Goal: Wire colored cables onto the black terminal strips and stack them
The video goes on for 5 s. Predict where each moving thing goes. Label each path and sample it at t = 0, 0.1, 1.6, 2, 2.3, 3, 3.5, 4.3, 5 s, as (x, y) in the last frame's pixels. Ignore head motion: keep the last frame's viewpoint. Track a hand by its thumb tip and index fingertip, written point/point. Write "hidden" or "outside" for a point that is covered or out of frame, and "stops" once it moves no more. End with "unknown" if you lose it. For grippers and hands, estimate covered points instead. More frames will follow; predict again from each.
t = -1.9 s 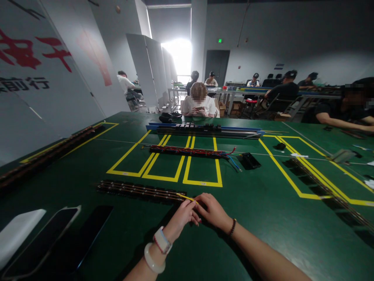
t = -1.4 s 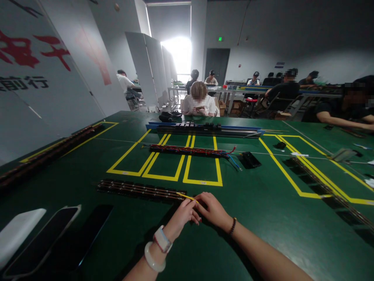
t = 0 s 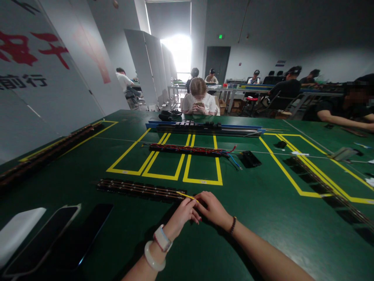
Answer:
left hand: (196, 200)/(198, 202) (196, 200)/(198, 202) (196, 198)/(199, 205) (195, 202)/(192, 212) (197, 204)/(193, 215) (203, 204)/(201, 219) (200, 201)/(202, 211) (194, 195)/(197, 206) (197, 199)/(199, 205)
right hand: (195, 203)/(194, 202) (195, 203)/(194, 202) (203, 191)/(200, 191) (203, 192)/(200, 191) (200, 194)/(198, 191) (198, 207)/(192, 191) (198, 198)/(194, 197) (196, 202)/(196, 203) (203, 194)/(199, 192)

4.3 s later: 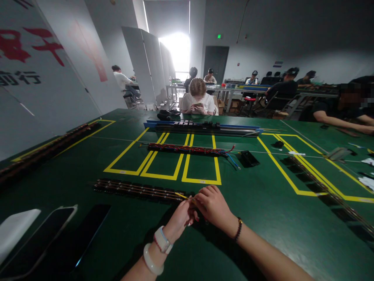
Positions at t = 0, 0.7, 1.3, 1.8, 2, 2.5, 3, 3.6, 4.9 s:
black terminal strip with yellow and green wires: (141, 191) (140, 191) (140, 190) (139, 190) (139, 190) (139, 190) (165, 164) (175, 155) (175, 155)
left hand: (193, 195)/(196, 205) (196, 198)/(198, 204) (198, 199)/(200, 209) (196, 206)/(195, 217) (203, 210)/(200, 222) (203, 215)/(200, 228) (203, 214)/(200, 228) (202, 211)/(201, 224) (203, 211)/(202, 224)
right hand: (195, 202)/(195, 203) (201, 194)/(198, 192) (200, 195)/(196, 192) (199, 193)/(196, 190) (193, 197)/(191, 188) (177, 201)/(181, 189) (196, 168)/(199, 162) (220, 167)/(220, 159) (321, 196)/(327, 202)

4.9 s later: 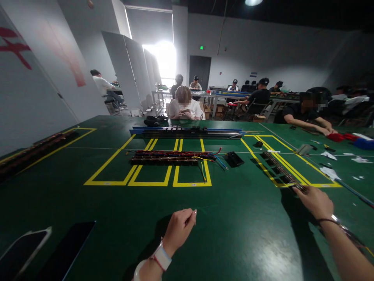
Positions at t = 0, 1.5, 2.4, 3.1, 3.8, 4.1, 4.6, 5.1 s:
black terminal strip with yellow, blue and red wires: (289, 179) (131, 195) (142, 194) (138, 193) (139, 192) (139, 192) (138, 193) (134, 195)
left hand: (195, 213)/(195, 226) (200, 222)/(197, 235) (195, 208)/(196, 204) (187, 201)/(191, 208) (190, 202)/(193, 210) (190, 202)/(194, 211) (190, 202)/(191, 209) (186, 203)/(192, 212)
right hand: (294, 186)/(299, 190) (167, 191)/(165, 183) (194, 203)/(196, 204) (187, 214)/(184, 207) (198, 197)/(204, 203) (196, 190)/(202, 194) (196, 212)/(191, 211) (193, 211)/(185, 209)

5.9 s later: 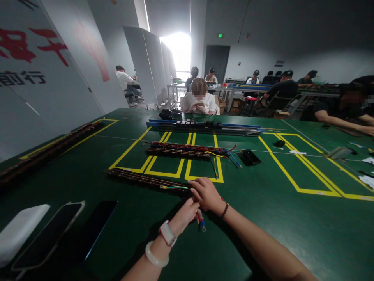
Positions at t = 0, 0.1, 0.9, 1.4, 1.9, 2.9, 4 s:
left hand: (202, 203)/(203, 202) (203, 201)/(203, 203) (200, 203)/(196, 210) (187, 190)/(186, 190) (199, 201)/(206, 193) (201, 200)/(201, 203) (202, 198)/(201, 206)
right hand: (191, 190)/(188, 183) (200, 190)/(197, 183) (209, 188)/(210, 188) (210, 188)/(210, 188) (209, 188)/(209, 189) (205, 196)/(204, 197) (204, 211)/(208, 216)

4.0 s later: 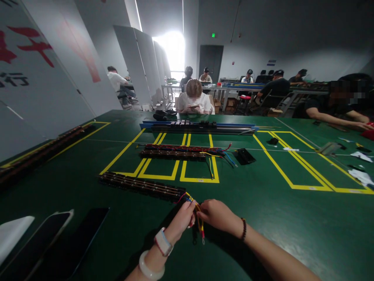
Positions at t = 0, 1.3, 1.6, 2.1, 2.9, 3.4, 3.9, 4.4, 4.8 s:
left hand: (197, 201)/(197, 209) (194, 201)/(199, 209) (194, 200)/(200, 209) (196, 208)/(198, 208) (196, 202)/(197, 210) (192, 206)/(191, 212) (184, 194)/(181, 190) (184, 195)/(185, 189) (194, 202)/(198, 193)
right hand: (200, 214)/(204, 218) (201, 208)/(194, 206) (200, 208)/(193, 207) (181, 191)/(181, 189) (202, 193)/(203, 194) stops

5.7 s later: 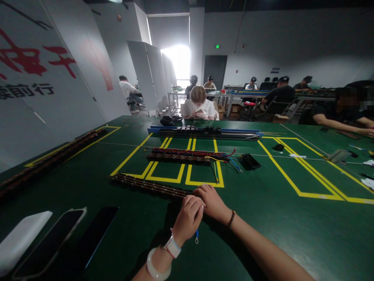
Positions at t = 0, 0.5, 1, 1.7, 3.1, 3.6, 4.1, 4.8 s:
black terminal strip with yellow and green wires: (179, 158) (179, 158) (179, 158) (179, 158) (177, 160) (198, 173) (251, 191) (280, 192)
black terminal strip with yellow, blue and red wires: (153, 187) (154, 188) (158, 184) (178, 164) (177, 165) (197, 179) (247, 197) (273, 198)
black terminal strip with red, green and blue wires: (187, 153) (187, 153) (187, 153) (187, 153) (185, 156) (207, 169) (260, 188) (290, 190)
left hand: (201, 207)/(207, 207) (201, 209)/(204, 215) (203, 210)/(205, 216) (203, 211)/(204, 215) (198, 207)/(201, 211) (199, 206)/(202, 211) stops
right hand: (197, 202)/(194, 196) (189, 198)/(185, 194) (191, 188)/(194, 181) (202, 171)/(205, 159) (185, 167)/(189, 159) (208, 184)/(212, 174) (267, 207)/(270, 199) (289, 215)/(298, 197)

